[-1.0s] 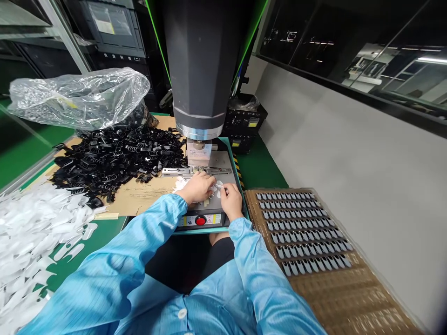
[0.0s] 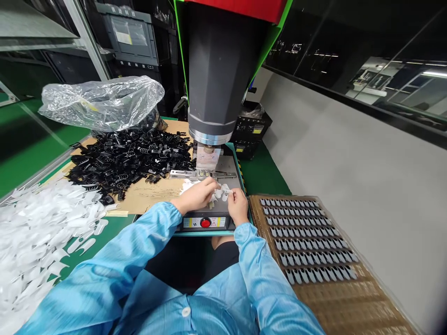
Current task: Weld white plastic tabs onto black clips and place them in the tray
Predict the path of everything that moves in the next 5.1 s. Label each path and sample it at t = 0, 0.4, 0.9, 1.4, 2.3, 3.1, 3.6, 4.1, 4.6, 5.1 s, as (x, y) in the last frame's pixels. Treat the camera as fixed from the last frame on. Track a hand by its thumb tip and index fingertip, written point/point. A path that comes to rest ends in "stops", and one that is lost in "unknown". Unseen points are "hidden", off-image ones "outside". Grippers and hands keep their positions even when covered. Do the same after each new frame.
black plastic clip: hidden hidden hidden hidden hidden (150, 194) (147, 191) (151, 192) (166, 185) (195, 173)
black plastic clip: hidden hidden hidden hidden hidden (163, 189) (157, 187) (165, 185) (212, 174) (208, 172)
small white plastic tab: (217, 185) (168, 189) (164, 194) (195, 173) (201, 171) hidden hidden hidden hidden hidden
small white plastic tab: (227, 191) (227, 187) (208, 173) (207, 173) (208, 173) hidden hidden hidden hidden hidden
left hand: (212, 192)/(219, 191) (165, 195)/(167, 191) (161, 196)/(165, 193) (190, 175)/(195, 176) (187, 179)/(190, 171) (151, 195)/(153, 191) (138, 190)/(144, 184) (152, 194)/(150, 191) (164, 188)/(165, 187) (194, 174)/(197, 170)
right hand: (232, 193)/(230, 194) (229, 188)/(225, 187) (208, 177)/(205, 177) (209, 180)/(205, 171) (210, 188)/(216, 178) (172, 191)/(173, 186) (163, 190)/(158, 186) (170, 188)/(167, 185) (215, 176)/(212, 171) (209, 177)/(208, 172)

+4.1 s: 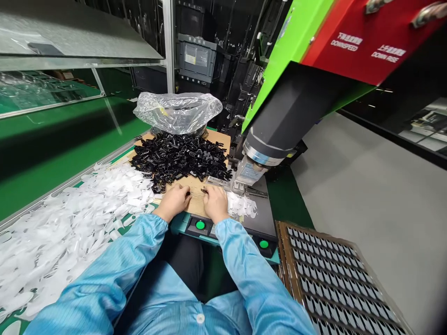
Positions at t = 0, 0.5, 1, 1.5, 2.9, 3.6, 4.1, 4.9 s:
black plastic clip: (189, 194) (202, 190) (231, 186) (236, 189) hidden hidden (237, 186) (226, 212)
black plastic clip: (205, 191) (247, 191) (244, 188) (242, 190) hidden hidden (245, 189) (242, 212)
left hand: (190, 196)/(187, 192) (201, 192)/(200, 192) (230, 187)/(233, 183) (237, 191)/(237, 188) (229, 218)/(227, 190) (237, 220)/(233, 191) (237, 190)/(237, 184) (229, 219)/(225, 211)
right hand: (207, 194)/(205, 190) (249, 194)/(247, 188) (243, 193)/(242, 188) (242, 194)/(242, 187) (242, 210)/(249, 198) (239, 209)/(246, 196) (241, 192)/(246, 187) (239, 216)/(241, 209)

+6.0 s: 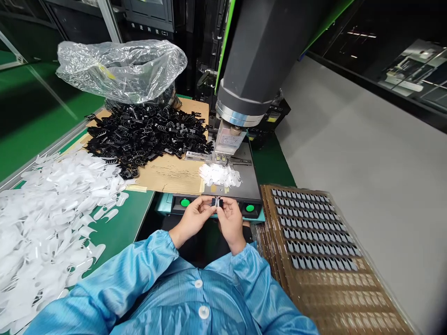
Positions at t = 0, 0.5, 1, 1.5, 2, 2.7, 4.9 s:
black plastic clip: (214, 202) (213, 203) (217, 206) (217, 206) (218, 208) (220, 210) hidden
black plastic clip: (221, 203) (228, 205) (228, 206) (228, 207) (232, 211) (233, 213) hidden
left hand: (217, 208)/(215, 200) (212, 201)/(214, 199) (213, 204)/(219, 201) (213, 204)/(219, 202) (215, 206)/(218, 201) (220, 216)/(221, 208) unknown
right hand: (218, 207)/(221, 201) (230, 205)/(227, 195) (228, 207)/(226, 197) (228, 209)/(226, 199) (223, 208)/(223, 208) (223, 209)/(223, 211) (361, 272)/(367, 271)

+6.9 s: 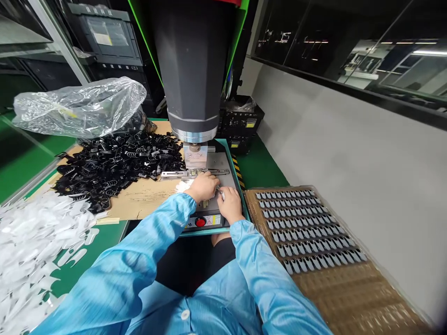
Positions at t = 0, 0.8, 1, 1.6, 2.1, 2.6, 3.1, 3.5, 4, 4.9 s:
black plastic clip: hidden hidden hidden hidden hidden hidden (148, 187) (146, 195) (150, 194) (139, 198)
black plastic clip: hidden hidden hidden hidden hidden hidden (155, 186) (155, 186) (155, 188) (205, 172)
small white plastic tab: hidden (199, 178) (178, 178) (193, 171) (193, 172) hidden hidden hidden hidden hidden
small white plastic tab: (219, 191) (222, 191) (224, 191) (201, 172) (199, 172) hidden hidden hidden hidden hidden
left hand: (214, 188)/(217, 187) (198, 185)/(199, 182) (176, 181)/(178, 176) (190, 176)/(196, 175) (194, 180)/(201, 173) (164, 173)/(162, 163) (150, 196)/(155, 192) (146, 197)/(147, 191) (152, 197)/(152, 188) (138, 199)/(141, 195)
right hand: (221, 195)/(219, 192) (225, 194)/(222, 195) (229, 189)/(227, 190) (204, 174)/(201, 171) (199, 180)/(198, 169) (215, 185)/(214, 179) (216, 188)/(214, 185) (184, 190)/(179, 183) (158, 186)/(158, 186) (205, 175)/(203, 171)

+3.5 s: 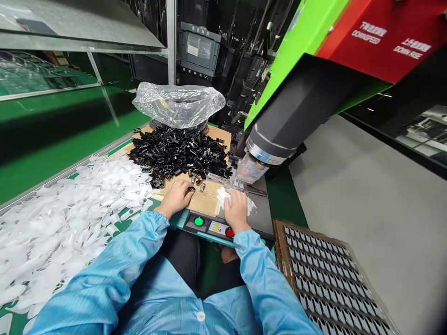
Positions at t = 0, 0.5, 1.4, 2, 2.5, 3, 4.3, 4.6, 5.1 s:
black plastic clip: (191, 190) (195, 190) (184, 190) (232, 184) (237, 187) (239, 184) hidden hidden (237, 184)
black plastic clip: (203, 187) (200, 187) (247, 189) (241, 187) (242, 189) (246, 188) hidden hidden (245, 187)
left hand: (192, 192)/(193, 187) (196, 194)/(198, 186) (185, 191)/(186, 188) (233, 185)/(233, 182) (237, 190)/(237, 182) (197, 220)/(202, 198) (237, 217)/(233, 191) (234, 203)/(230, 187) (239, 187)/(238, 183)
right hand: (228, 199)/(225, 191) (204, 186)/(203, 186) (248, 193)/(246, 188) (242, 193)/(242, 185) (243, 193)/(244, 184) (263, 241)/(264, 226) (246, 205)/(252, 195) (258, 202)/(258, 196) (240, 188)/(245, 183)

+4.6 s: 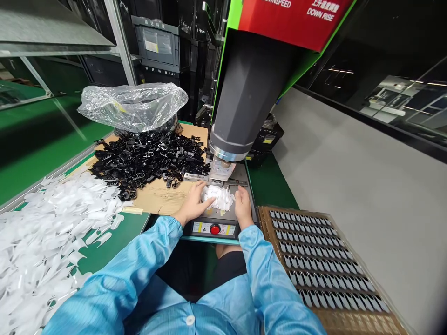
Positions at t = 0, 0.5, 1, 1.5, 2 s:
black plastic clip: hidden (216, 178) (211, 203) (211, 226) (209, 228)
black plastic clip: hidden (224, 180) (225, 202) (218, 227) (220, 228)
left hand: (213, 198)/(208, 183) (218, 181)/(216, 177) (213, 209)/(211, 202) (214, 233)/(212, 224) (211, 230)/(209, 225)
right hand: (238, 192)/(238, 186) (220, 181)/(224, 176) (224, 207)/(225, 198) (216, 232)/(218, 222) (219, 229)/(221, 221)

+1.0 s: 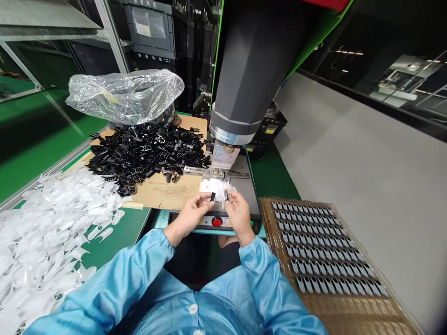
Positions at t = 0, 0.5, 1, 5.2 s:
black plastic clip: (212, 196) (213, 220) (210, 222) hidden
black plastic clip: (226, 195) (220, 221) (222, 221) hidden
left hand: (214, 202)/(212, 196) (216, 227)/(214, 217) (213, 224)/(210, 219) (185, 193)/(181, 191)
right hand: (226, 200)/(226, 191) (218, 226)/(219, 216) (221, 223)/(223, 215) (341, 233)/(342, 229)

